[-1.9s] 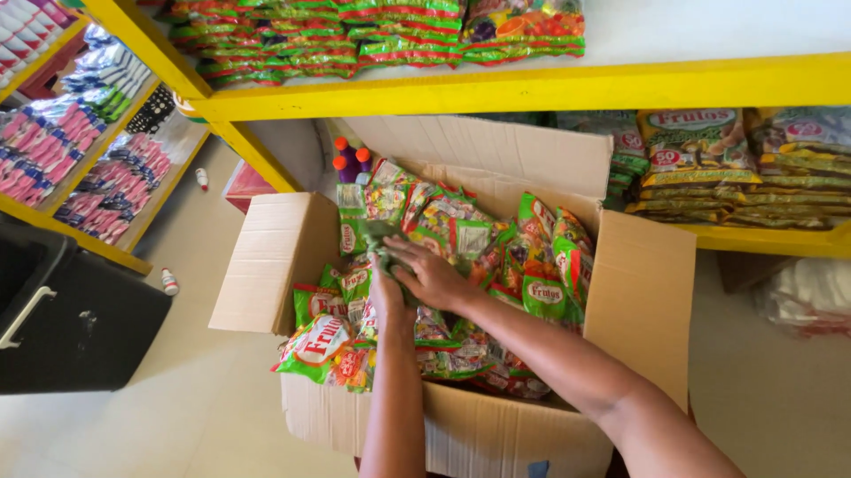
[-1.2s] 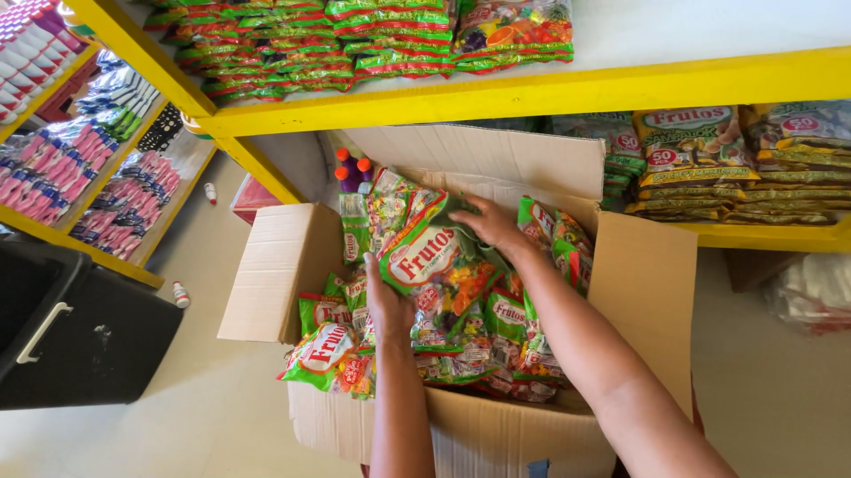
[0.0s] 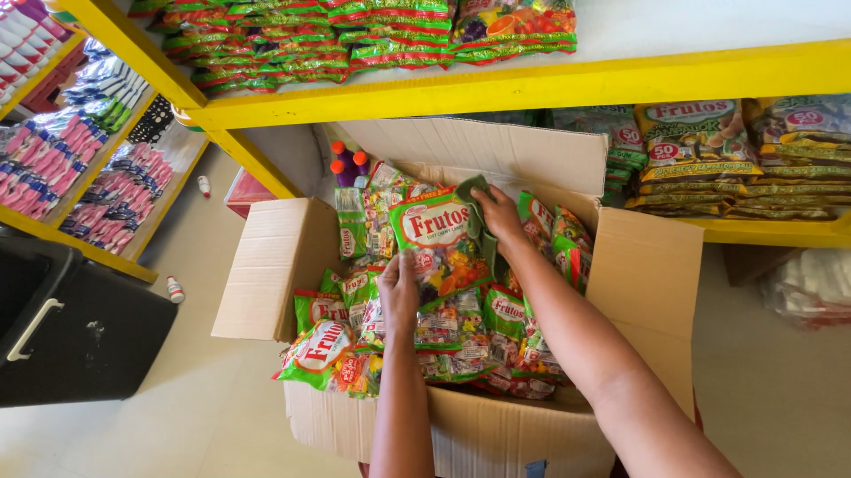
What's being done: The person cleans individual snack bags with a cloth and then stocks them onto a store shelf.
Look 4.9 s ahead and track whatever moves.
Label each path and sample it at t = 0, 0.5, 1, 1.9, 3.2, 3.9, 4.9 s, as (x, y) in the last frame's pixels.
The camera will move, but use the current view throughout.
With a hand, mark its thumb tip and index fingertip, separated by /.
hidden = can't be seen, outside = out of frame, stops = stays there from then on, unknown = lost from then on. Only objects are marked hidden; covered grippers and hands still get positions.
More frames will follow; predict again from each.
green cloth: (476, 206) (463, 213) (460, 222) (468, 210) (399, 260) (460, 214) (462, 266)
green Frutos snack bag: (441, 247) (440, 264) (435, 271) (439, 254) (404, 264) (426, 249) (471, 300)
left hand: (411, 252)/(422, 257) (397, 248)/(402, 248) (381, 251)/(377, 239) (415, 252)/(392, 238) (365, 273)/(387, 261) (373, 260)/(392, 246) (456, 272)/(458, 266)
right hand: (473, 190)/(468, 189) (457, 204)/(452, 201) (451, 214)/(446, 208) (461, 203)/(457, 203) (400, 276)/(387, 255) (462, 194)/(453, 202) (472, 236)/(471, 245)

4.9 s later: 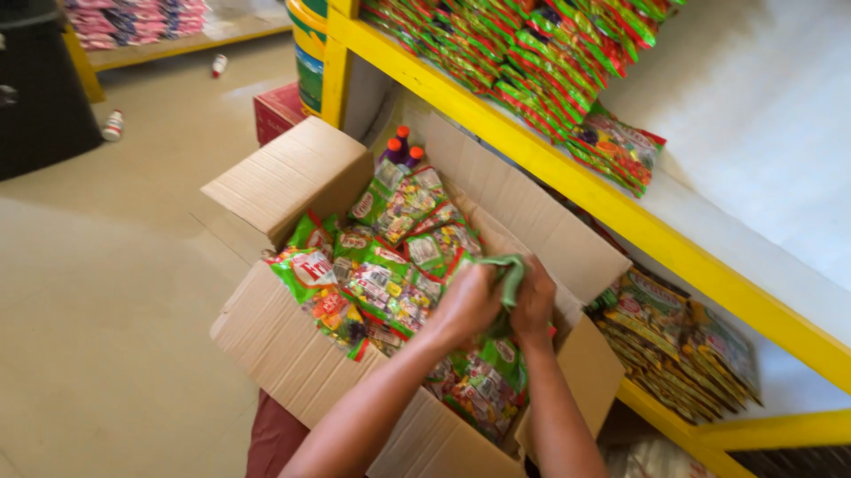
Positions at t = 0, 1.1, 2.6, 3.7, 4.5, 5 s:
green cloth: (505, 281) (492, 284) (476, 309) (416, 262) (479, 262) (469, 234)
green Frutos snack bag: (489, 312) (499, 295) (439, 264) (433, 294) (471, 311) (436, 291)
left hand: (498, 283)/(500, 280) (503, 302)/(499, 283) (419, 272)/(423, 266) (393, 242)/(423, 254) (424, 238)/(471, 253) (423, 254)/(450, 260)
right hand: (529, 265)/(513, 272) (522, 265)/(511, 266) (478, 270)/(474, 263) (429, 274)/(438, 246) (489, 238)/(479, 242) (477, 250)/(464, 239)

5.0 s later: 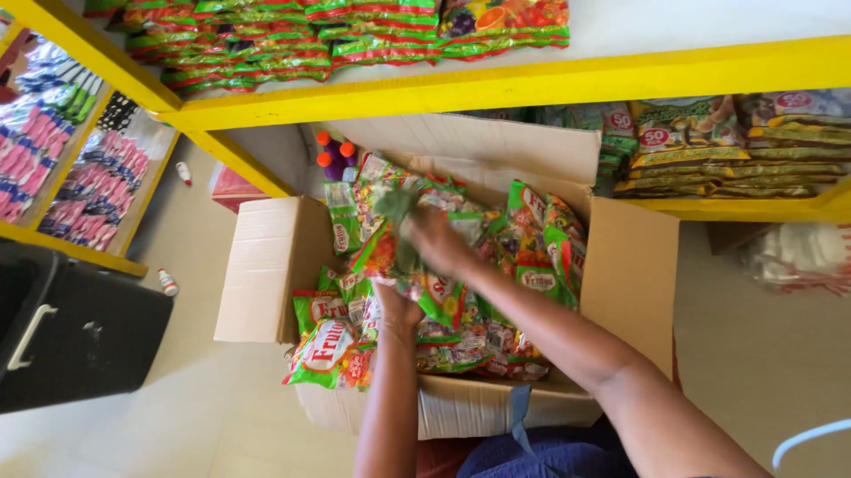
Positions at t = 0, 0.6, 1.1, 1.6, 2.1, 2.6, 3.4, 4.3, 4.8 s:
green cloth: (395, 207) (379, 244) (406, 218) (469, 215) (430, 207) (467, 183) (462, 210) stops
green Frutos snack bag: (412, 272) (417, 272) (414, 277) (438, 266) (431, 281) (404, 264) (377, 249) (428, 246) (440, 262)
left hand: (375, 254)/(404, 235) (374, 256)/(398, 227) (371, 257)/(404, 236) (401, 252)/(409, 248) (394, 256)/(409, 251) (336, 261)/(352, 249) (384, 268)/(370, 240) (383, 258)/(366, 246) (380, 240)/(394, 241)
right hand: (406, 223)/(393, 216) (391, 240)/(389, 219) (404, 212)/(409, 198) (460, 192)/(460, 199) (418, 205)/(422, 205) (414, 225)/(413, 217) (408, 236)/(406, 158) (430, 223)/(429, 209) (460, 211)/(452, 210)

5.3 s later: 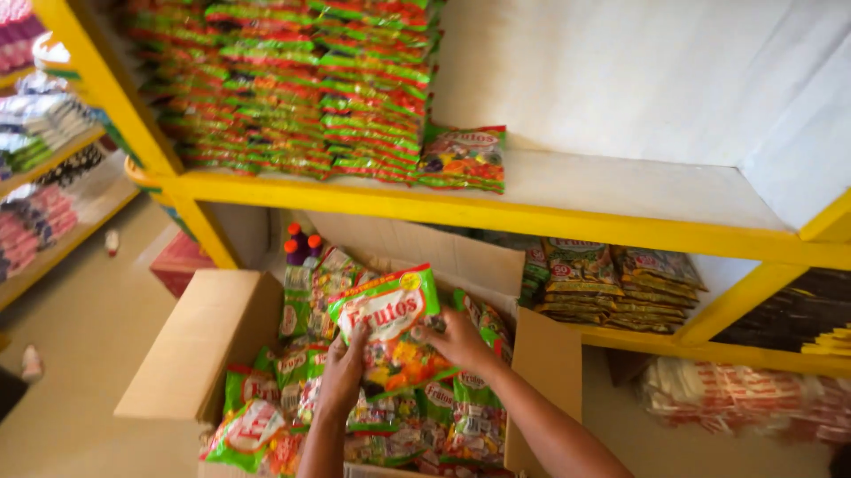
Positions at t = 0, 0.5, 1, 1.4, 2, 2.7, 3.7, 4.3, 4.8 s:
green Frutos snack bag: (392, 332) (422, 311) (495, 142) (474, 141) (480, 149) (483, 152) (456, 147) (472, 162) (472, 162)
left hand: (361, 328)/(374, 326) (401, 312)/(395, 292) (469, 144)/(459, 106) (439, 153)/(439, 151) (440, 160)/(440, 159) (467, 147)/(463, 134) (450, 190)/(455, 156) (311, 327)/(306, 317) (308, 331)/(309, 320)
right hand: (415, 332)/(419, 309) (439, 304)/(439, 289) (522, 135)/(525, 123) (488, 132)/(498, 123) (467, 131)/(464, 126) (475, 147)/(468, 132) (459, 159)/(454, 130) (415, 278)/(411, 268) (416, 325)/(409, 299)

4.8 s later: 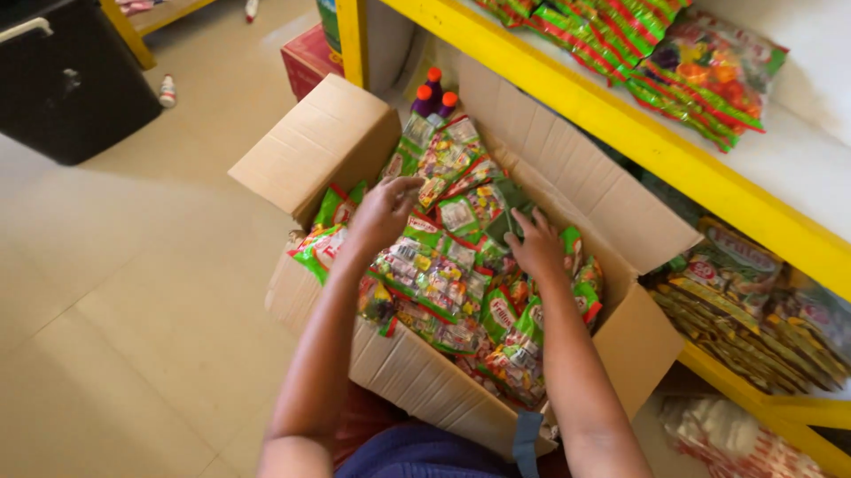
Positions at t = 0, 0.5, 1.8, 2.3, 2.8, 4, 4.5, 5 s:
green cloth: (508, 215) (513, 211) (482, 190) (462, 262) (543, 236) (470, 266) (454, 272) (509, 203)
green Frutos snack bag: (425, 270) (442, 260) (448, 249) (457, 243) (496, 223) (466, 247) stops
left hand: (413, 190)/(417, 178) (437, 232)/(416, 231) (422, 213)/(447, 215) (427, 206)/(448, 217) (509, 242)/(523, 216) (422, 218)/(426, 219) (424, 219)/(428, 220) (446, 221)/(443, 218)
right hand: (507, 238)/(515, 209) (510, 231)/(523, 210) (484, 205)/(490, 186) (481, 277)/(474, 258) (557, 234)/(555, 227) (436, 264)/(433, 256) (464, 289)/(453, 278) (506, 235)/(510, 210)

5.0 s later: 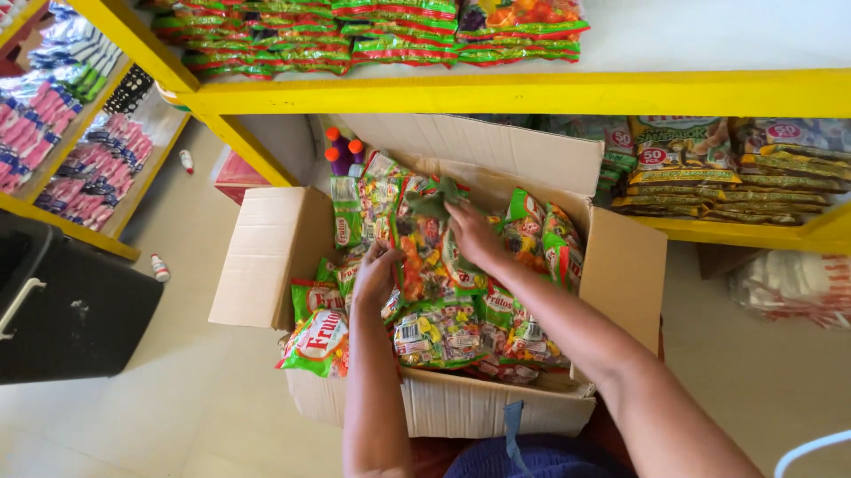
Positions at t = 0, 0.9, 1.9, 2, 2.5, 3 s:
green cloth: (436, 202) (459, 183) (450, 195) (458, 185) stops
green Frutos snack bag: (432, 255) (408, 237) (377, 218) (397, 214) (425, 247) (416, 239)
left hand: (398, 248)/(395, 247) (351, 235)/(381, 220) (323, 241)/(343, 216) (340, 234)/(363, 212) (385, 231)/(394, 230) (363, 227)/(377, 225)
right hand: (451, 229)/(442, 206) (460, 202)/(461, 179) (438, 210)/(444, 193) (446, 199)/(433, 194) (451, 204)/(444, 216) (441, 215)/(437, 221)

